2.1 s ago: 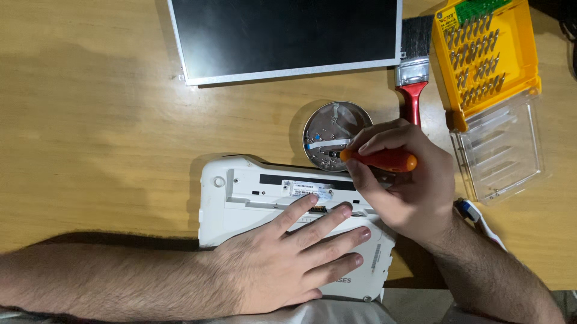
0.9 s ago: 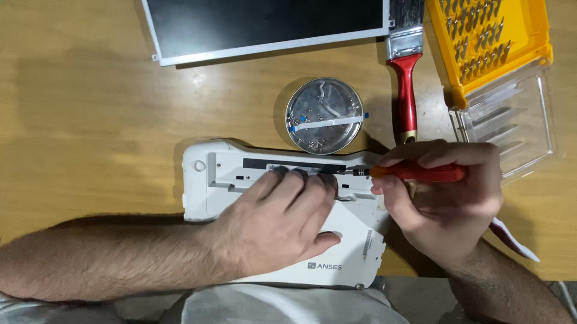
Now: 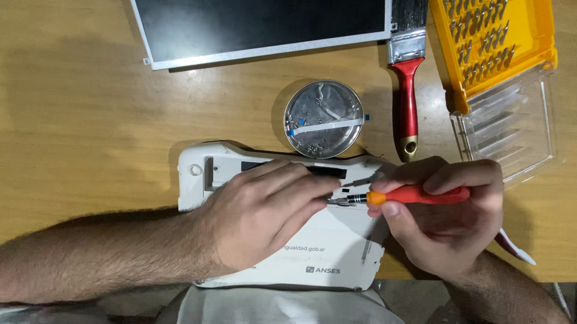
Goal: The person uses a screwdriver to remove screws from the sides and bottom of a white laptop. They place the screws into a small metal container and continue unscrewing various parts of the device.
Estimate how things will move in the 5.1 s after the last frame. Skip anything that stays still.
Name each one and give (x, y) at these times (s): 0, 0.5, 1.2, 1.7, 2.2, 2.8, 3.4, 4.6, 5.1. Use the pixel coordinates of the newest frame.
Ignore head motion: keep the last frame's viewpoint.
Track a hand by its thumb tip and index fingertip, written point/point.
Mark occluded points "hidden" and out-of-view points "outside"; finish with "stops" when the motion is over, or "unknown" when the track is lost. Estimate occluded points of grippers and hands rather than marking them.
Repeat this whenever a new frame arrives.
red and orange screwdriver: (404, 195) (403, 214) (389, 230) (405, 238) (396, 243) (391, 245) (385, 205) (373, 198) (368, 198)
left hand: (322, 203)/(333, 179) (329, 208)/(325, 203) (328, 209)/(322, 205) (331, 218)/(328, 210) (331, 217)/(325, 217) (332, 217)/(328, 211) (335, 229)/(322, 194) (333, 227)/(326, 195) (334, 227)/(328, 195)
right hand: (386, 204)/(437, 187) (379, 226)/(440, 210) (365, 238)/(401, 224) (393, 252)/(430, 240) (377, 255)/(408, 244) (372, 256)/(405, 252) (363, 196)/(399, 218) (351, 199)/(357, 197) (354, 214)/(374, 212)

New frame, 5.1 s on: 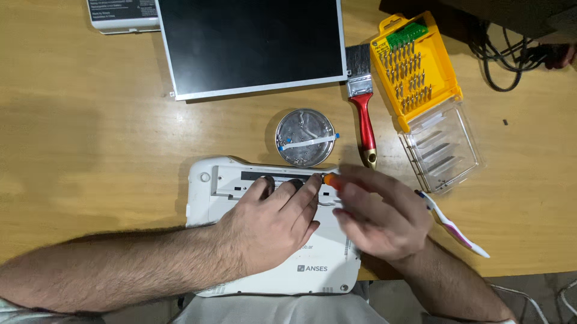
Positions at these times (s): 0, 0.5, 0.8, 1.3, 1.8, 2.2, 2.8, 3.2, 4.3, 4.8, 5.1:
red and orange screwdriver: (341, 184) (336, 188) (337, 188) (338, 186) (345, 185) (325, 216) (351, 193) (346, 192) stops
right hand: (332, 200)/(345, 190) (332, 200)/(335, 194) (330, 198)/(337, 193) (337, 195)/(343, 195) (333, 196)/(348, 193) (329, 204)/(325, 195) (347, 194)/(365, 187) (337, 193)/(350, 187) (331, 191)/(359, 195) (344, 191)/(355, 199) (340, 197)/(362, 203)

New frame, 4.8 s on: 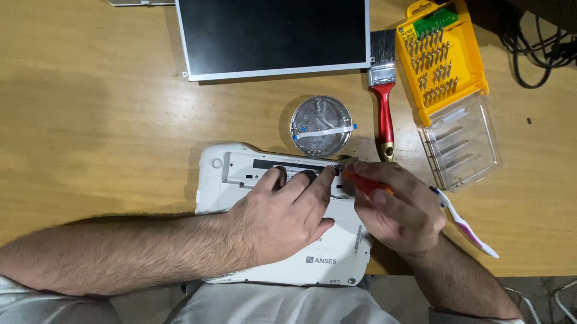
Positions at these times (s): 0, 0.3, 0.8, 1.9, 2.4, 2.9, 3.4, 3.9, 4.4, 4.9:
red and orange screwdriver: (362, 182) (361, 184) (359, 182) (388, 176) (379, 162) (383, 155) (385, 172) (392, 186) (392, 204) (387, 213)
left hand: (334, 223)/(319, 193) (334, 223)/(319, 193) (334, 223)/(320, 191) (333, 221)/(320, 191) (334, 221)/(324, 189) (333, 223)/(321, 193) (324, 196)/(321, 174) (328, 200)/(324, 190) stops
right hand: (359, 183)/(375, 193) (355, 190)/(384, 197) (348, 184)/(379, 196) (382, 180)/(411, 167) (371, 169)/(393, 158) (378, 159)/(395, 148) (395, 173)/(403, 161) (395, 184)/(414, 172) (384, 207)/(418, 194) (375, 220)/(418, 207)

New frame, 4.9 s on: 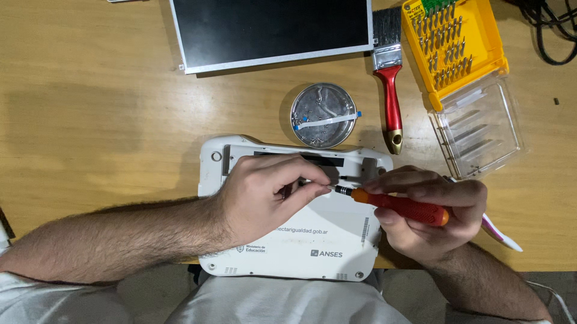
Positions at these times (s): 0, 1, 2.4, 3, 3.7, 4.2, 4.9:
red and orange screwdriver: (392, 203) (345, 175) (348, 161) (349, 179) (349, 166) (342, 178) (339, 201)
left hand: (330, 187)/(324, 183) (309, 222)/(289, 181) (309, 221)/(294, 176) (292, 183)/(290, 181) (303, 201)/(285, 183) (305, 205)/(292, 172) (292, 183)/(287, 180)
right hand: (380, 211)/(426, 196) (340, 182)/(366, 170) (347, 168)/(366, 154) (348, 185)/(371, 172) (349, 172)/(373, 160) (338, 186)/(352, 184) (343, 211)/(369, 208)

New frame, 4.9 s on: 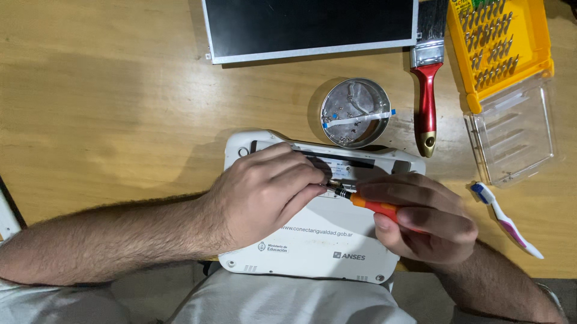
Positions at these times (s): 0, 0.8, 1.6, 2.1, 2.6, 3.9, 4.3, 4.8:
red and orange screwdriver: (377, 208) (385, 198) (376, 174) (376, 173) (379, 173) (377, 167) (379, 167) (389, 178)
left hand: (327, 187)/(320, 183) (329, 191)/(307, 186) (333, 207)/(323, 164) (330, 209)/(317, 150) (334, 208)/(316, 171) (332, 202)/(319, 174) (334, 201)/(320, 177) (338, 207)/(324, 178)
right hand: (379, 219)/(413, 218) (384, 207)/(413, 208) (368, 173)/(384, 174) (367, 172)/(363, 163) (371, 171)/(371, 172) (372, 166)/(381, 163) (375, 167)/(392, 159) (373, 182)/(408, 170)

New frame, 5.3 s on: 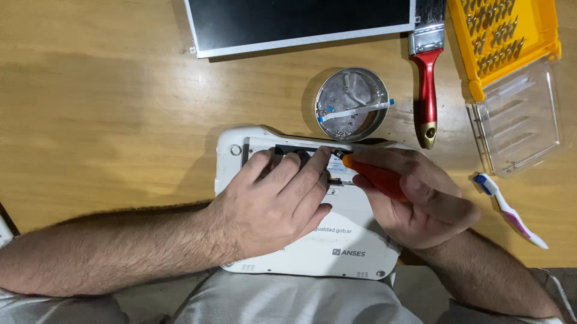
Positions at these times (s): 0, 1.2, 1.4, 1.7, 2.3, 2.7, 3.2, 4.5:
red and orange screwdriver: (371, 175) (347, 169) (347, 171) (347, 169) (351, 173) (353, 166) (356, 181) (348, 172)
right hand: (352, 176)/(402, 174) (332, 174)/(351, 184) (338, 179)/(357, 187) (345, 170)/(362, 183) (345, 169)/(366, 192) (350, 163)/(372, 183) (339, 198)/(352, 160) (350, 178)/(358, 185)

